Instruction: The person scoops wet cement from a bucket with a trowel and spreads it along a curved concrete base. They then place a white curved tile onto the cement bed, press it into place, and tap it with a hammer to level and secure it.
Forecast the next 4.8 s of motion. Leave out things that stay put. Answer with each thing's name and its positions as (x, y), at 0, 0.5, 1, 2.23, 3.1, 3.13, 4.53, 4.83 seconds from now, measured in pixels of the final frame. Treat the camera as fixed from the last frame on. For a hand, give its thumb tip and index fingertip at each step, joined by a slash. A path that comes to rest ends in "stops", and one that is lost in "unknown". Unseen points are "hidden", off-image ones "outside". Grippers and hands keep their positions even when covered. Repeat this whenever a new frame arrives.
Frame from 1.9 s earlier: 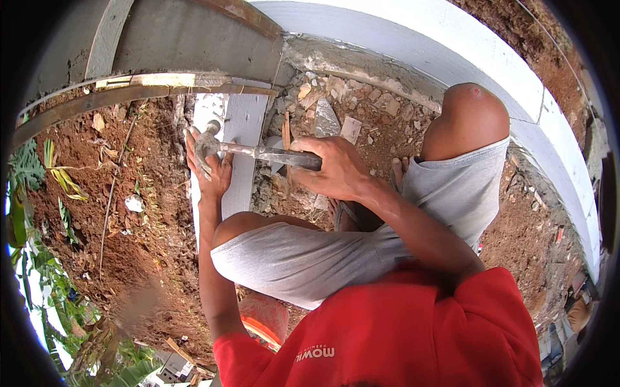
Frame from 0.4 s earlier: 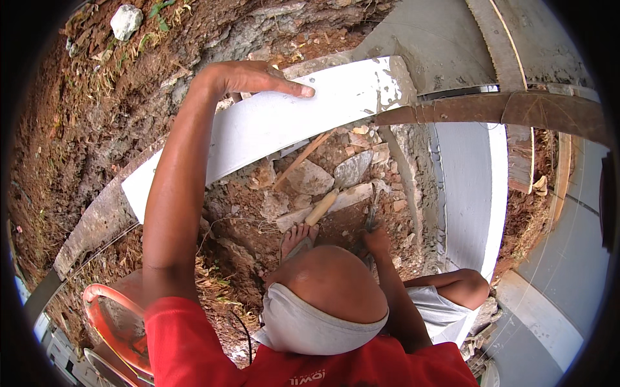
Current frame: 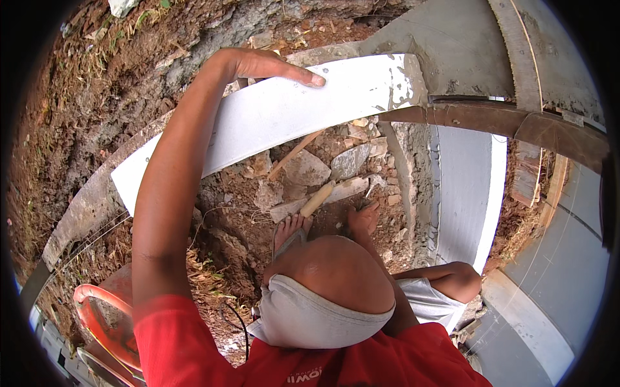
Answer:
claw hammer: (367, 197) (393, 192) (364, 3) (375, 42) (457, 55) (464, 60) (345, 109) (402, 43)
left hand: (322, 92)/(302, 75) (317, 92)/(304, 69) (315, 89)/(305, 67) (320, 87)/(304, 74) (329, 92)/(309, 71) (326, 90)/(304, 68) (255, 97)/(227, 103) (254, 97)/(220, 113)
right hand: (352, 204)/(372, 203) (392, 220)/(391, 214) (378, 10)/outside (382, 34)/(388, 34) (484, 128)/(476, 100) (484, 134)/(479, 105) (357, 151)/(362, 141) (408, 97)/(409, 76)

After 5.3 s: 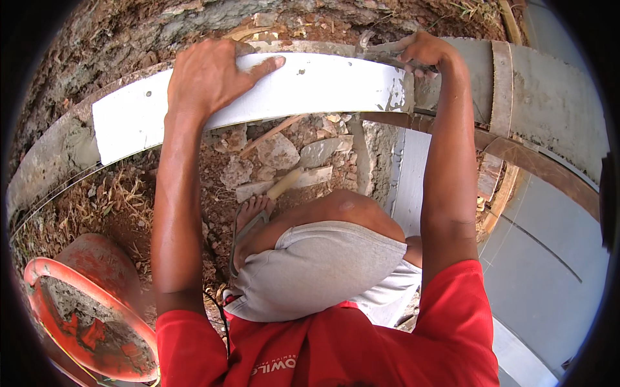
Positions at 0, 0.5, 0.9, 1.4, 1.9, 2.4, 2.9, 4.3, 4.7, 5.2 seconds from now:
claw hammer: (387, 48) (385, 52) (418, 35) (407, 139) (350, 167) (334, 181) (332, 189) stops
trowel with wooden handle: (312, 158) (312, 158) (312, 158) (312, 158) (312, 158) (312, 158) (302, 152) (363, 113) (400, 88) (399, 85)
left hand: (285, 67)/(240, 63) (283, 66)/(235, 70) (277, 69)/(219, 76) (273, 67)/(223, 59) (257, 55)/(209, 39) (227, 34)/(200, 43) (202, 36)/(166, 35) (271, 61)/(239, 48) stops
right hand: (403, 58)/(399, 55) (400, 57)/(401, 59) (427, 59)/(428, 45) (395, 153)/(395, 148) (345, 183)/(351, 178) (316, 184)/(331, 186) (273, 172)/(284, 171) (342, 153)/(351, 147) (374, 110)/(375, 114) (375, 110)/(375, 118)

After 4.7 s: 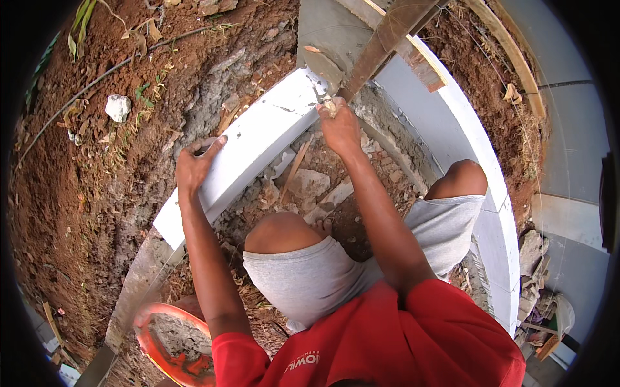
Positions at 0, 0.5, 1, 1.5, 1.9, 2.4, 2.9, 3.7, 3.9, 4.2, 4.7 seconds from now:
trowel with wooden handle: (325, 74) (324, 72) (328, 70) (328, 68) (338, 140) (343, 184) (307, 111) (328, 70) (329, 74) (378, 156) (342, 171)
right hand: (322, 107)/(334, 106) (323, 106)/(338, 109) (325, 100)/(337, 111) (325, 101)/(337, 107) (340, 178)/(343, 170) (342, 201)/(347, 207) (320, 152)/(332, 141) (321, 99)/(334, 100) (322, 101)/(333, 102) (349, 178)/(352, 189) (352, 198)/(358, 202)

